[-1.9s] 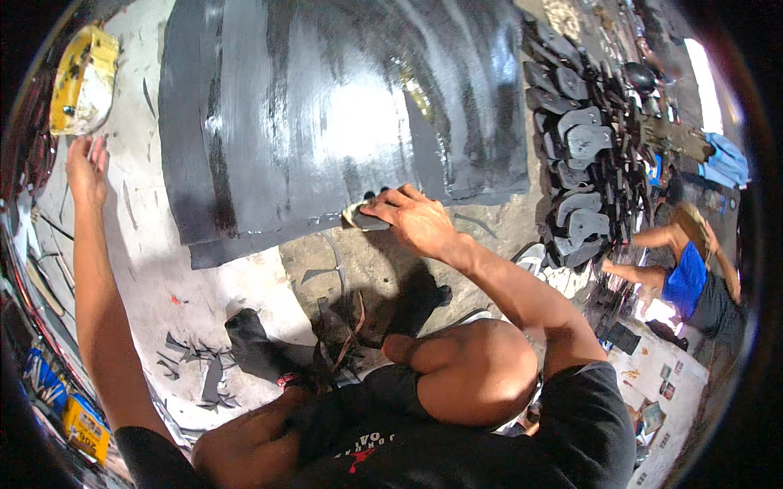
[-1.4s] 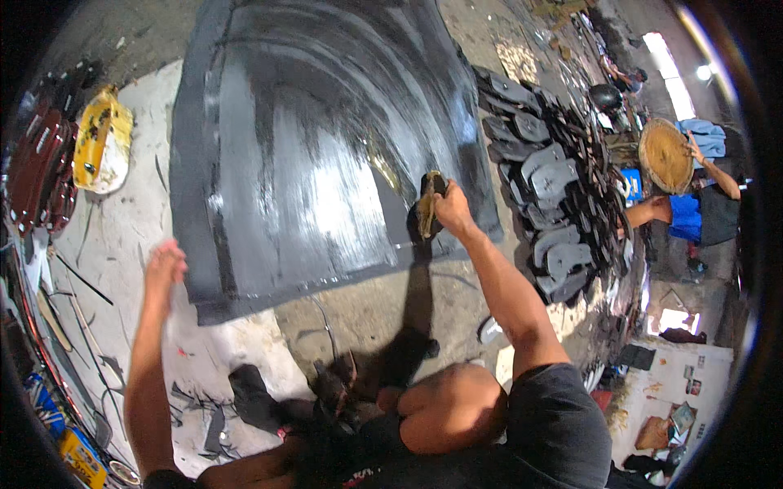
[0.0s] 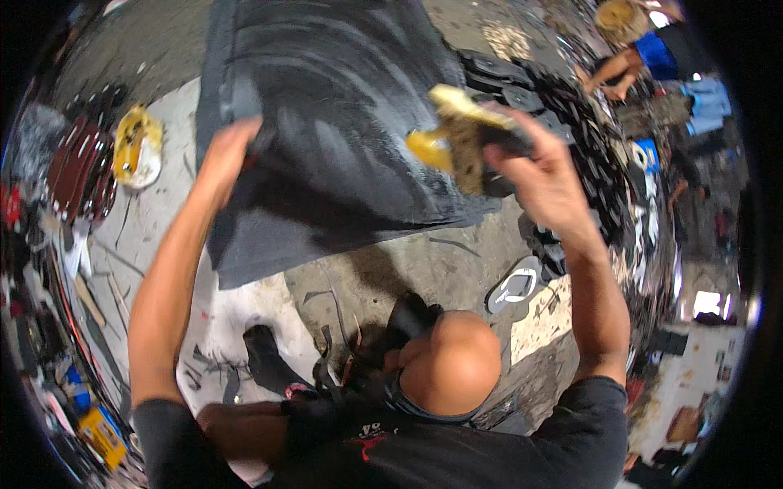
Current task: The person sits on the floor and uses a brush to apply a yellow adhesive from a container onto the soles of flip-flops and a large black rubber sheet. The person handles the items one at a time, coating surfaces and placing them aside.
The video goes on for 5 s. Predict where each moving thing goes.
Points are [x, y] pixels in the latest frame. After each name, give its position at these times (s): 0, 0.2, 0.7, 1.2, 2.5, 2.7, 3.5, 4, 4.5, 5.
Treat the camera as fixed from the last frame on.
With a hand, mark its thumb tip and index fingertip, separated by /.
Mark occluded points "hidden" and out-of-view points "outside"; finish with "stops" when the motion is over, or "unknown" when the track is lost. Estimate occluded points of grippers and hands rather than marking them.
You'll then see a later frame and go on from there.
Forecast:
flat glue spreader: [477, 141] [487, 37] [348, 207] stops
large black rubber sheet with glossy streaks: [343, 104] [339, 64] [350, 45] [374, 12] hidden hidden outside [523, 7] stops
left hand: [258, 121]/[266, 126] outside/[280, 6] [208, 11]/[209, 31] outside unknown
right hand: [491, 151]/[474, 111] [488, 72]/[475, 14] [380, 226]/[381, 205] [506, 135]/[502, 141] unknown

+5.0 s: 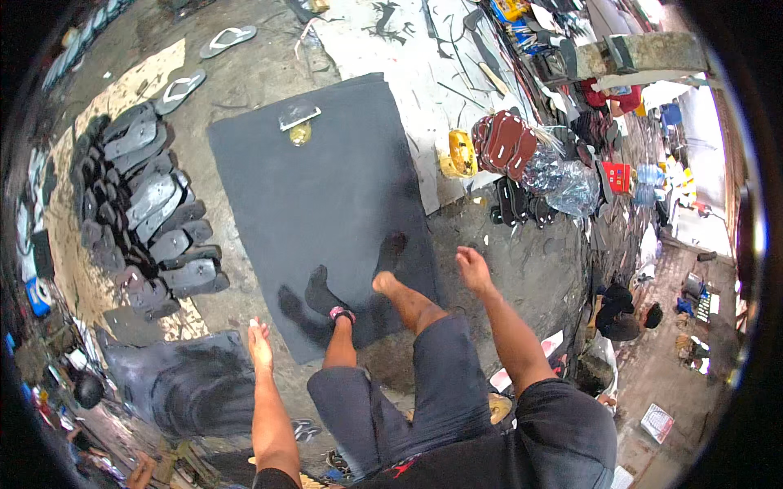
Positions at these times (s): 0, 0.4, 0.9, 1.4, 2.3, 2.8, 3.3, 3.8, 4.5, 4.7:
yellow plastic glue container: [459, 154] [459, 154] [457, 157] [341, 157] [263, 150] [292, 109] [277, 88] [269, 181] [312, 213] [312, 213]
flat glue spreader: [298, 115] [298, 115] [298, 115] [298, 115] [359, 110] [337, 103] [328, 107] [336, 127] [225, 126] [214, 127]
left hand: [251, 321]/[256, 318] [307, 187]/[306, 186] [452, 134]/[450, 135] [316, 156]/[313, 143] [244, 170]/[222, 152] [281, 122]/[248, 93] [245, 105]/[236, 92] [240, 205]/[231, 191] [255, 210]/[264, 205] [261, 201]/[254, 196]
right hand: [457, 256]/[457, 251] [467, 209]/[460, 212] [486, 176]/[469, 169] [383, 120]/[376, 129] [375, 99]/[371, 98] [339, 103]/[336, 91] [335, 109]/[326, 98] [340, 122]/[341, 115] [233, 116]/[238, 109] [221, 116]/[222, 109]

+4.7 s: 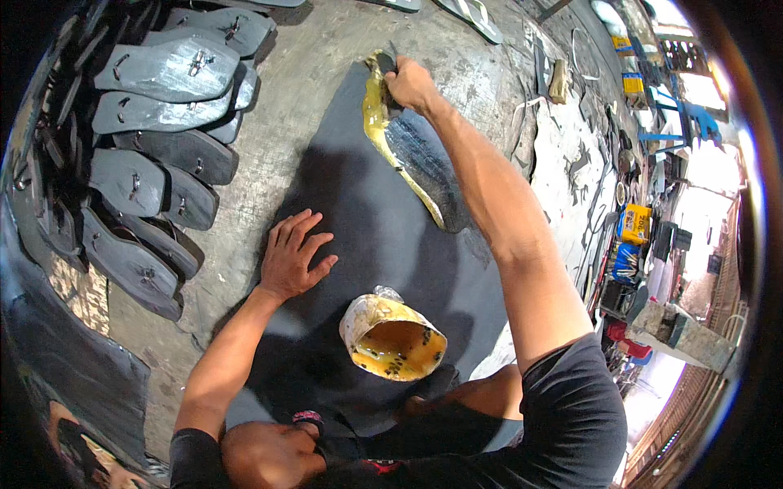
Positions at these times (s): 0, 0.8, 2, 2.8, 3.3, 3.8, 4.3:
flat glue spreader: [382, 79] [448, 219] [473, 382] [524, 265] [539, 237] [485, 178] [482, 215]
left hand: [332, 255]/[327, 237] [297, 236]/[285, 200] [323, 243]/[346, 224] [319, 253]/[343, 231] [324, 257]/[346, 234] [328, 265]/[347, 241] [325, 265]/[344, 240]
right hand: [386, 76]/[392, 68] [452, 215]/[435, 212] [468, 389]/[477, 385] [524, 265]/[524, 269] [536, 242]/[538, 231] [475, 172]/[476, 163] [474, 211]/[464, 206]

